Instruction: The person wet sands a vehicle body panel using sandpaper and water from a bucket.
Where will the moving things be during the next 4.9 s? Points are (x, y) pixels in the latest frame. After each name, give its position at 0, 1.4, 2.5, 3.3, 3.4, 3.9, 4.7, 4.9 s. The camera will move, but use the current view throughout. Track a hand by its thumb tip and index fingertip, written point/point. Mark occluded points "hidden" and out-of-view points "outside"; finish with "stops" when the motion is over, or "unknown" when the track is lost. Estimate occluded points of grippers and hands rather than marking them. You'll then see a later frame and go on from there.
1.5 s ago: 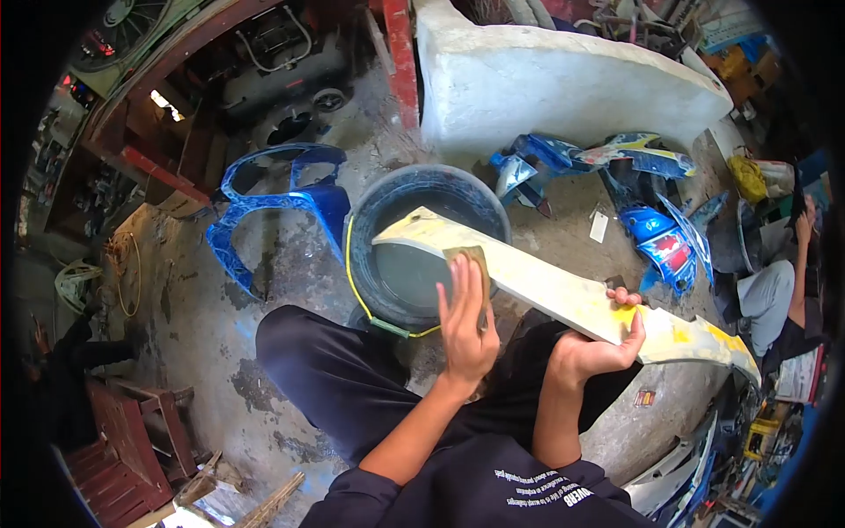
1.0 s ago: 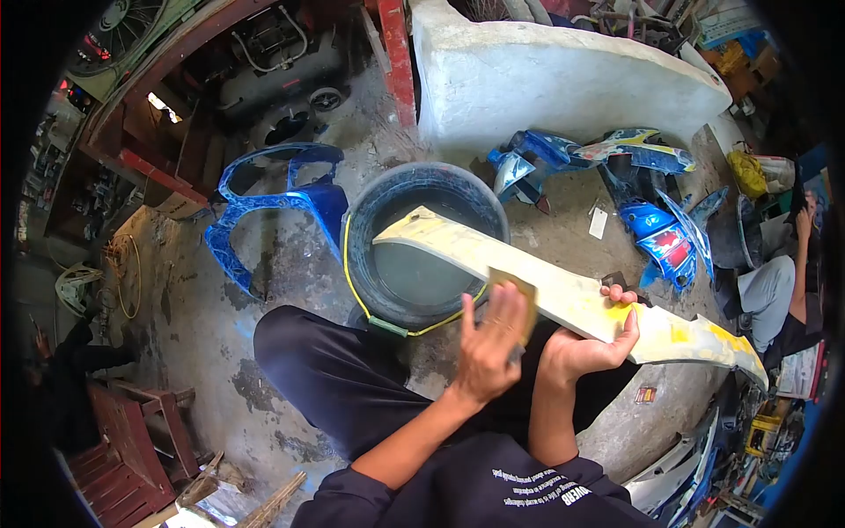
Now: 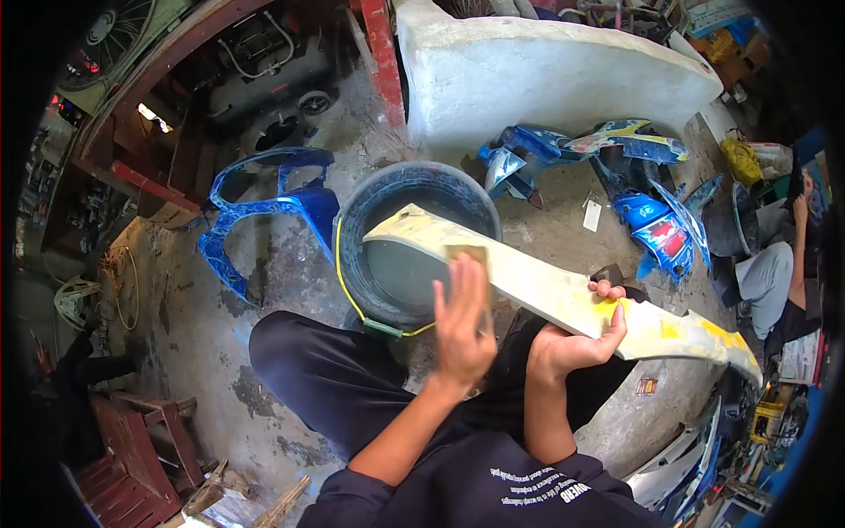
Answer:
cream and yellow body panel: (573, 298) (584, 300) (585, 303) (598, 302) (599, 302) (602, 303) (606, 311) (606, 312)
brown sandpaper piece: (467, 265) (500, 283) (495, 285) (470, 272) (500, 284) (431, 263) (482, 272) (470, 266)
left hand: (487, 315)/(481, 266) (493, 330)/(505, 280) (491, 330)/(504, 281) (472, 318)/(479, 271) (485, 327)/(499, 279) (443, 300)/(439, 258) (484, 315)/(491, 268) (473, 308)/(476, 262)
right hand: (622, 309)/(616, 290) (634, 318)/(628, 295) (629, 323)/(640, 286) (646, 329)/(653, 288) (649, 328)/(658, 284) (655, 336)/(660, 291) (636, 334)/(648, 275) (633, 334)/(647, 272)

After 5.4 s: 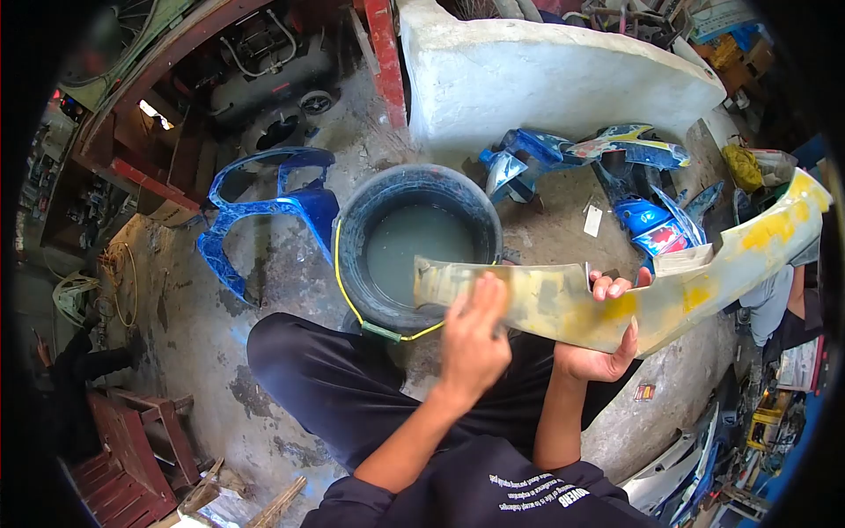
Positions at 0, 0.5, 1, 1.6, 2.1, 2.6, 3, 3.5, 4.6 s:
cream and yellow body panel: (602, 319) (603, 327) (606, 322) (626, 313) (622, 312) (622, 312) (623, 310) (617, 311) (617, 306)
brown sandpaper piece: (492, 284) (484, 280) (449, 275) (449, 266) (435, 262) (420, 249) (450, 260) (434, 258) (407, 257)
left hand: (492, 328)/(500, 281) (487, 321)/(491, 269) (453, 309)/(455, 266) (452, 308)/(457, 267) (444, 296)/(441, 259) (436, 288)/(435, 247) (450, 294)/(449, 254) (437, 291)/(436, 254) (420, 292)/(417, 254)
right hand: (634, 329)/(642, 265) (627, 342)/(642, 280) (634, 335)/(644, 284) (674, 336)/(680, 296) (669, 332)/(672, 289) (671, 336)/(673, 291) (669, 332)/(671, 289) (664, 330)/(666, 286) (668, 330)/(668, 292)

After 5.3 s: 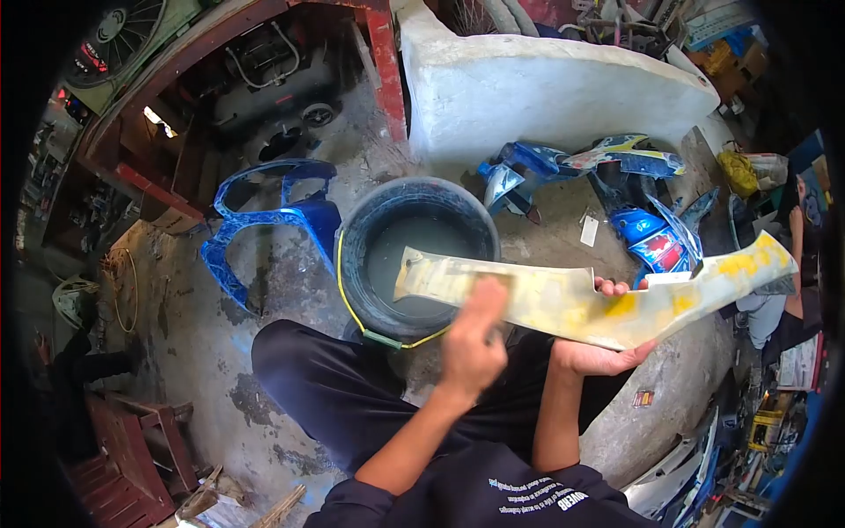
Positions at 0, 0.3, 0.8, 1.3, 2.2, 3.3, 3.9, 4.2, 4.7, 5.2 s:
cream and yellow body panel: (601, 312) (598, 308) (610, 304) (596, 308) (587, 306) (582, 322) stops
brown sandpaper piece: (492, 288) (496, 297) (485, 302) (470, 301) (480, 277) (510, 313) (496, 313) (487, 313) (524, 330) (502, 318)
left hand: (486, 329)/(500, 285) (489, 334)/(502, 292) (476, 339)/(490, 302) (465, 328)/(474, 295) (475, 298)/(481, 271) (491, 350)/(511, 314) (488, 347)/(501, 315) (483, 344)/(492, 311) (510, 364)/(528, 330) (493, 351)/(508, 317)
right hand: (656, 342)/(645, 281) (655, 332)/(628, 267) (649, 299)/(640, 254) (664, 298)/(659, 258) (634, 305)/(637, 277) (642, 316)/(641, 285) (638, 315)/(636, 287) stops

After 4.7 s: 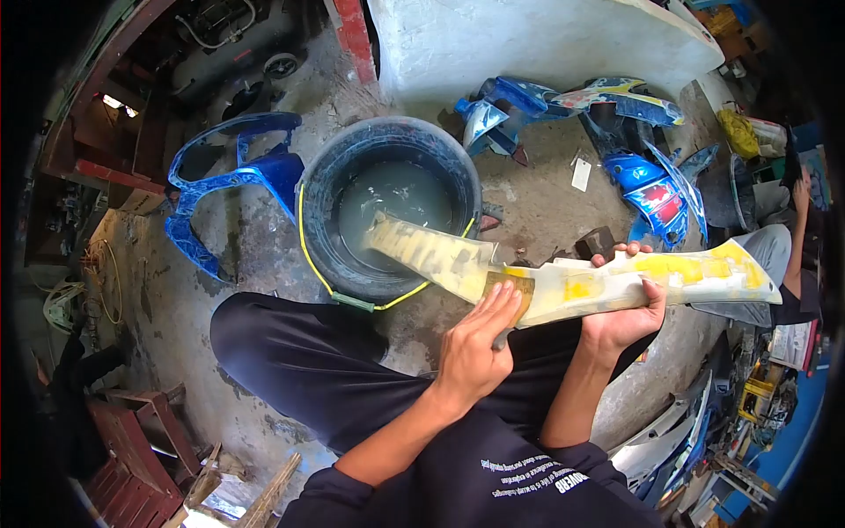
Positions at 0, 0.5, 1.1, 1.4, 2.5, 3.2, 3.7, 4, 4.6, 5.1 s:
brown sandpaper piece: (511, 292) (484, 276) (503, 294) (504, 294) (463, 274) (471, 277) (495, 291) (480, 288) (485, 285) (508, 286)
left hand: (495, 332)/(515, 292) (475, 316)/(491, 275) (478, 329)/(498, 290) (488, 336)/(510, 297) (453, 306)/(468, 268) (464, 318)/(480, 275) (472, 333)/(488, 289) (478, 341)/(482, 288) (476, 341)/(485, 282) (487, 334)/(513, 278)

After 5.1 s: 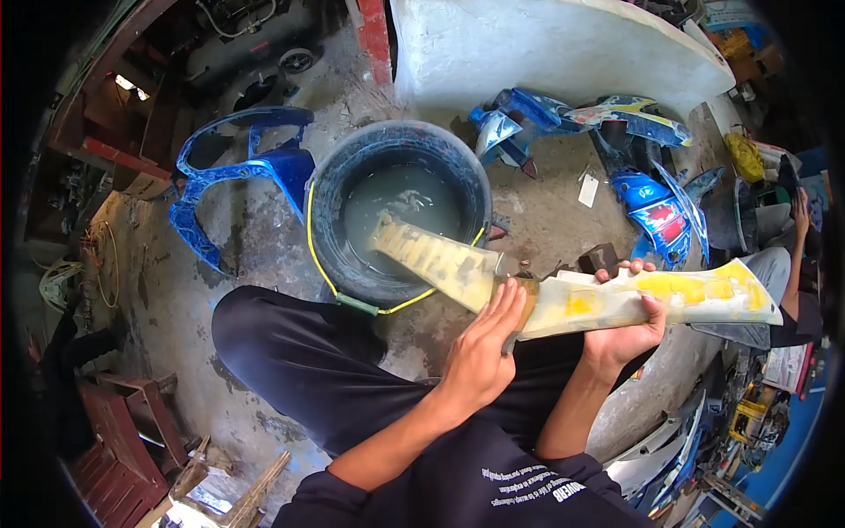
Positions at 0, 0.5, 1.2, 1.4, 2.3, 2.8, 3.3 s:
brown sandpaper piece: (518, 297) (484, 264) (518, 303) (504, 294) (534, 317) (528, 311) (503, 294)
left hand: (493, 343)/(523, 290) (475, 298)/(490, 253) (500, 347)/(514, 291) (500, 340)/(514, 284) (509, 363)/(541, 311) (509, 356)/(532, 302) (499, 341)/(511, 286)

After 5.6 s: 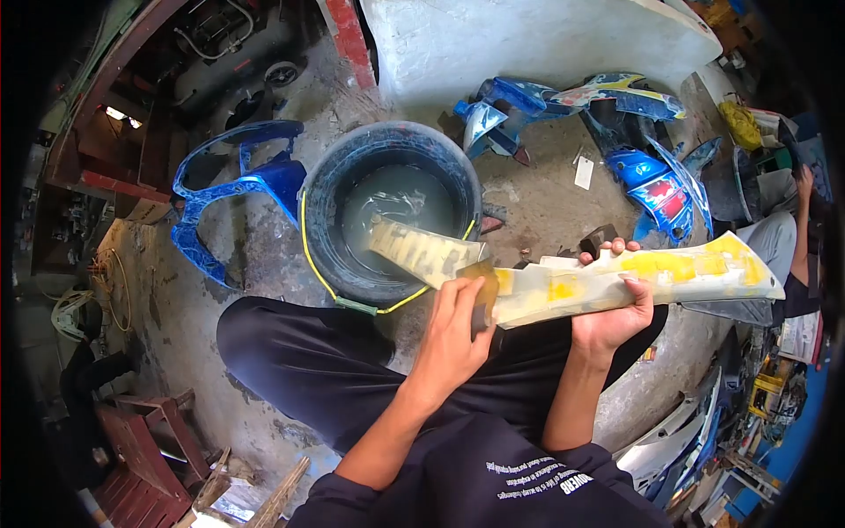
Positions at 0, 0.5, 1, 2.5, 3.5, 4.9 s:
brown sandpaper piece: (481, 285) (484, 277) (490, 271) (468, 269) (491, 269) (499, 267)
left hand: (481, 314)/(478, 278) (493, 302)/(500, 290) (495, 293)/(496, 283) (475, 286)/(473, 276) (494, 289)/(492, 279) (501, 288)/(499, 279)

